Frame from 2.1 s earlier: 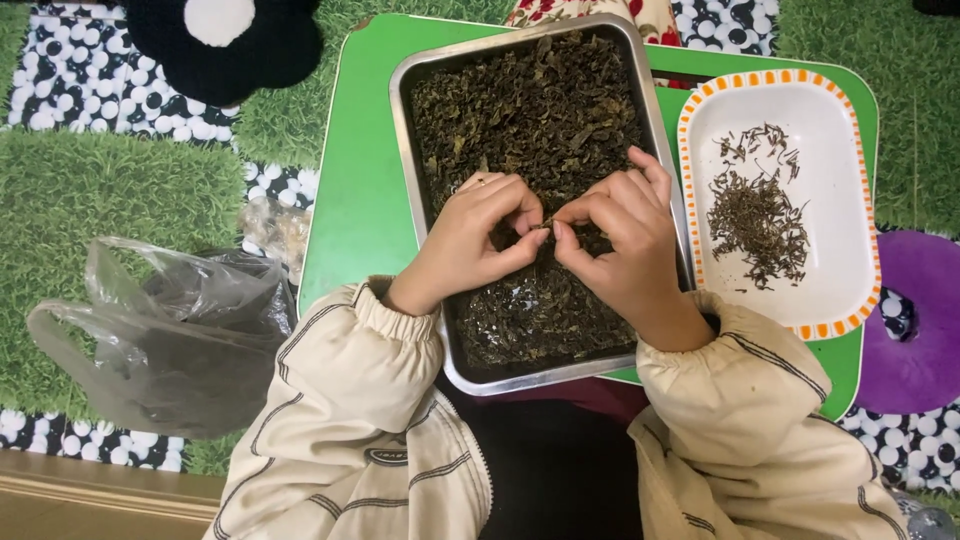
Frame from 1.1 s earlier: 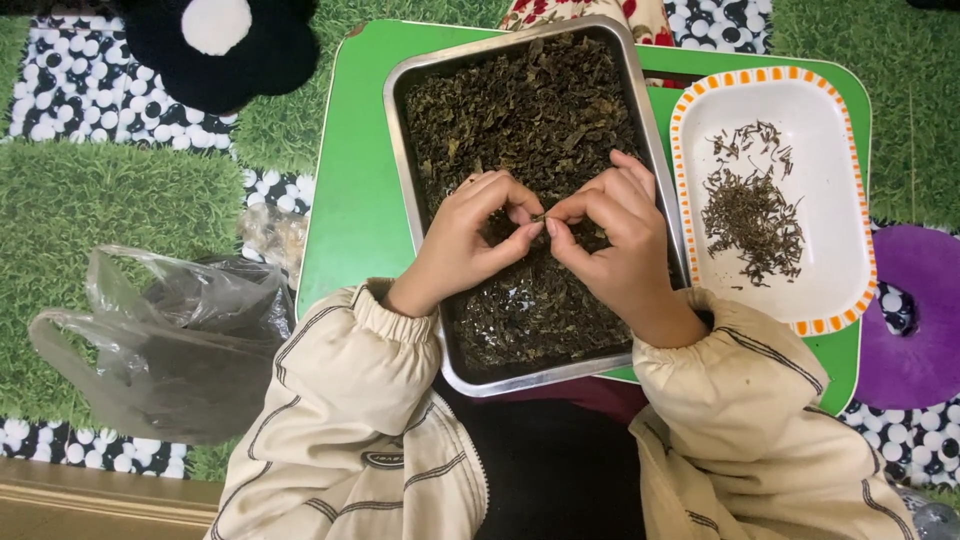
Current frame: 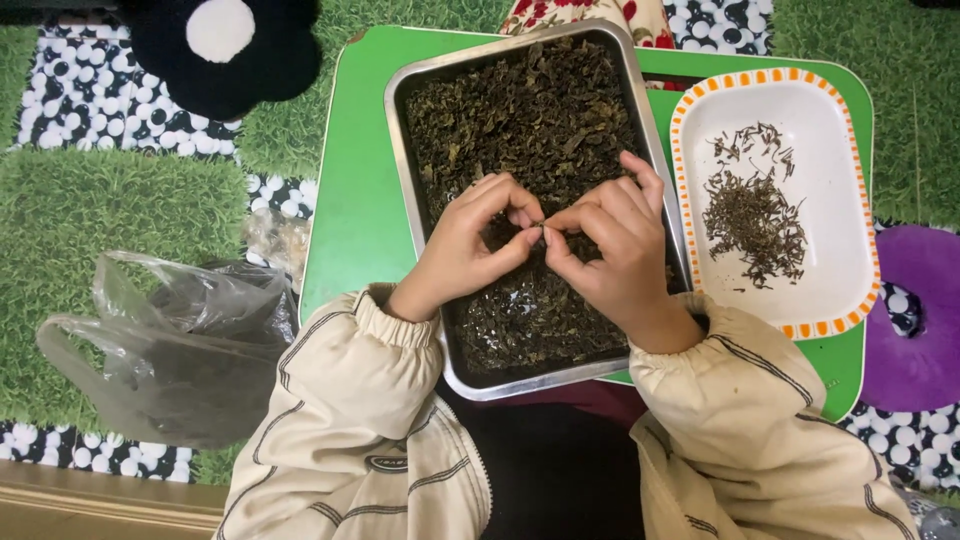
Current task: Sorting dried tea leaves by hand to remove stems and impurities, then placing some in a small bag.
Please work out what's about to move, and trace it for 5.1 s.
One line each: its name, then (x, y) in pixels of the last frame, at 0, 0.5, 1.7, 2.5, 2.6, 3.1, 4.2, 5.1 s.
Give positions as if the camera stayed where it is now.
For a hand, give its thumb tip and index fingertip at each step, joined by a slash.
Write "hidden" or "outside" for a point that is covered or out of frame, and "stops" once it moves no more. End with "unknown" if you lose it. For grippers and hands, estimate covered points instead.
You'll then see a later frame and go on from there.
left hand: (542, 230)/(538, 222) (543, 227)/(536, 225) (545, 227)/(546, 217) (539, 219)/(520, 229) (538, 218)/(519, 229) (538, 217)/(525, 227) (545, 227)/(536, 217) (540, 214)/(535, 215)
right hand: (550, 221)/(555, 227) (546, 223)/(554, 230) (557, 212)/(562, 220) (559, 210)/(561, 213) (556, 211)/(551, 198) (542, 222)/(536, 209) (552, 217)/(555, 224) (559, 214)/(562, 223)

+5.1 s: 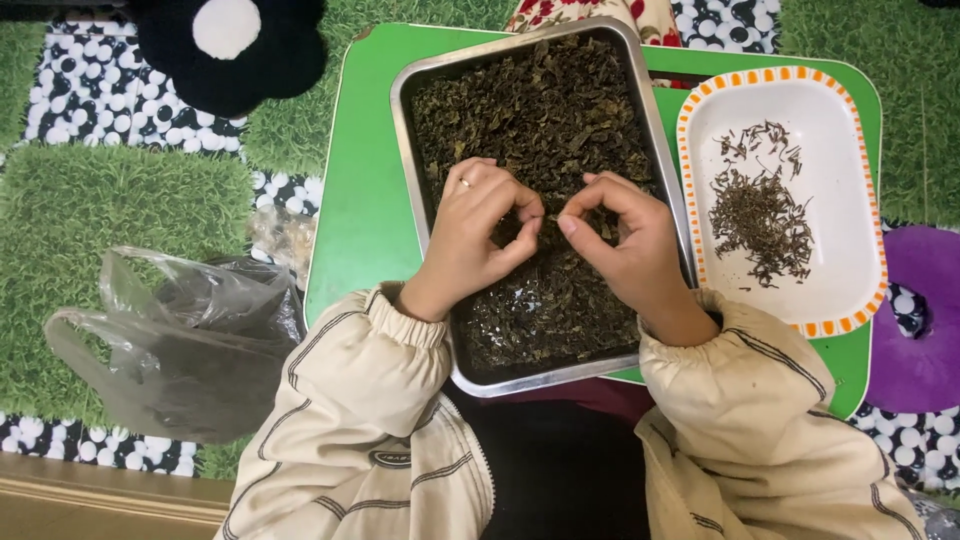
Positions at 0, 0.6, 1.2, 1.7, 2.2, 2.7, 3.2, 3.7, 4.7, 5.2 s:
left hand: (542, 213)/(537, 214) (548, 217)/(544, 214) (546, 230)/(535, 230) (537, 239)/(514, 251) (536, 232)/(535, 237) (549, 222)/(545, 223) (544, 230)/(536, 234) (530, 223)/(528, 230) (549, 226)/(551, 213) (546, 225)/(541, 224)

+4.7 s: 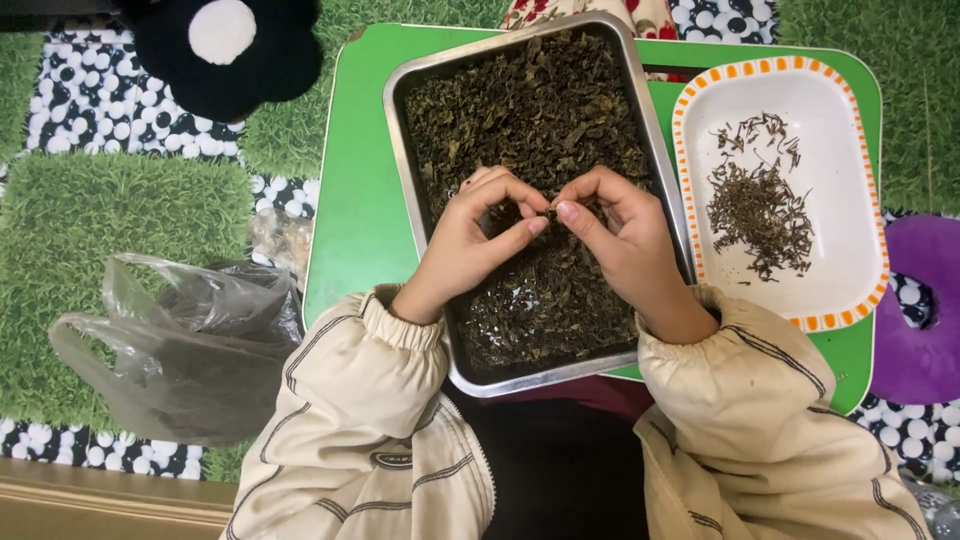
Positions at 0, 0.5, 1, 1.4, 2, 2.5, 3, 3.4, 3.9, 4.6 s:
thin dried tea stem with leaf bits: (550, 208) (547, 213) (547, 212) (552, 218) (551, 215) (544, 210) (603, 215) (808, 192) hidden hidden
left hand: (544, 222)/(545, 209) (541, 221)/(536, 221) (535, 214)/(532, 222) (542, 225)/(535, 231) (541, 221)/(539, 224) (534, 209)/(530, 212) (515, 199)/(519, 205) (520, 197)/(517, 200) (477, 173)/(473, 144) (327, 161)/(296, 131)
right hand: (559, 203)/(552, 208) (559, 206)/(555, 212) (560, 211)/(560, 221) (565, 207)/(563, 221) (564, 207)/(565, 220) (556, 207)/(559, 216) (611, 214)/(609, 222) (820, 205)/(822, 192) (769, 239)/(748, 227) (532, 226)/(475, 154)

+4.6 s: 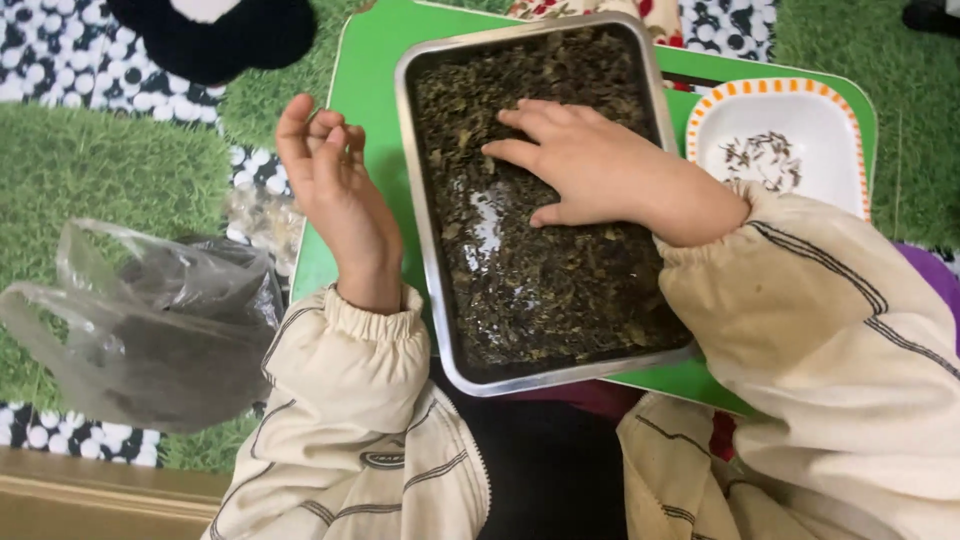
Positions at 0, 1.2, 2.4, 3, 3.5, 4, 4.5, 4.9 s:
left hand: (340, 132)/(308, 95) (366, 135)/(341, 95) (372, 137)/(351, 97) stops
right hand: (546, 220)/(494, 139) (563, 239)/(540, 247) (538, 173)/(503, 169) (510, 189)/(468, 174) (518, 181)/(481, 171) (508, 196)/(471, 193) (503, 190)/(451, 167) (503, 196)/(452, 190)

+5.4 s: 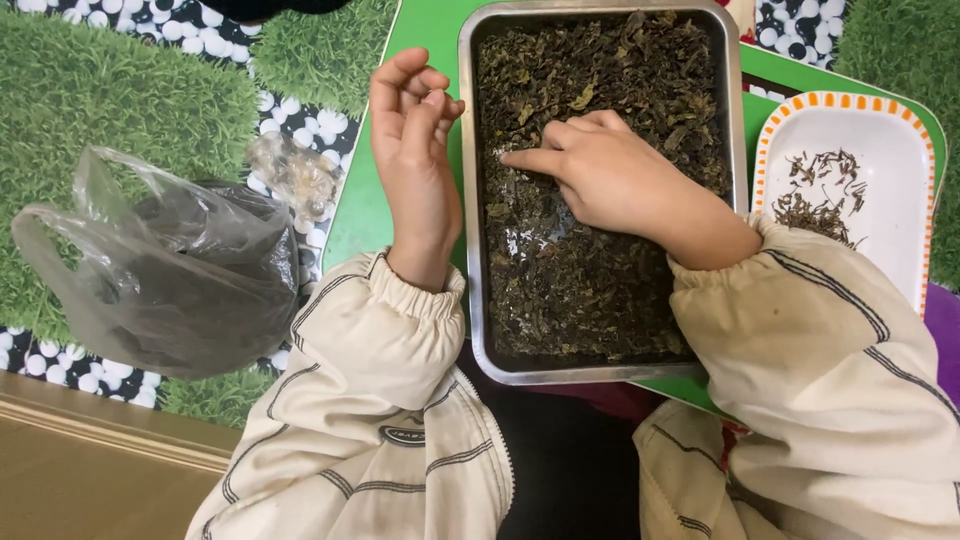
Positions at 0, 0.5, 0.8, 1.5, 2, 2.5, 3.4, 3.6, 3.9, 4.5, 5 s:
right hand: (566, 182)/(514, 160) (560, 202)/(529, 209) (549, 188)/(506, 172) (539, 155)/(492, 105) (622, 128)/(609, 113) (607, 124)/(589, 111) (556, 150)/(501, 100) (544, 116)/(492, 59) (587, 116)/(567, 106) (543, 113)/(490, 63) (539, 120)/(508, 112)

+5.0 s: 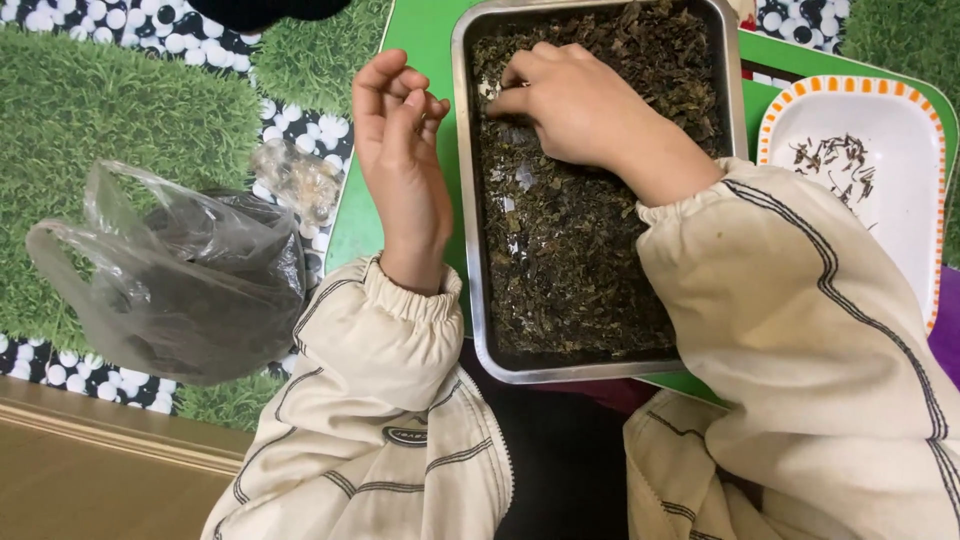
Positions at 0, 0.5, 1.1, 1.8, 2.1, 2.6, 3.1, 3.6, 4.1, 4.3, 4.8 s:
small dried tea leaf piece: hidden hidden hidden hidden (519, 94) (593, 176) (605, 193) (609, 201) (608, 211) (607, 218) (614, 215)
left hand: (417, 98)/(401, 56) (420, 97)/(403, 55) (423, 99)/(408, 55) (430, 102)/(412, 60) (455, 109)/(437, 54) (596, 188)/(595, 165) (594, 190)/(596, 196) (604, 205)/(604, 197) (605, 214)/(600, 210) (606, 217)/(601, 214) (611, 216)/(611, 206)
right hand: (535, 115)/(504, 108) (535, 100)/(503, 80) (500, 101)/(501, 91) (495, 96)/(500, 92) (523, 103)/(529, 105) (604, 178)/(599, 182) (616, 190)/(611, 204) (617, 197)/(614, 211) (618, 207)/(621, 221) (617, 210)/(624, 224) (631, 209)/(629, 230)

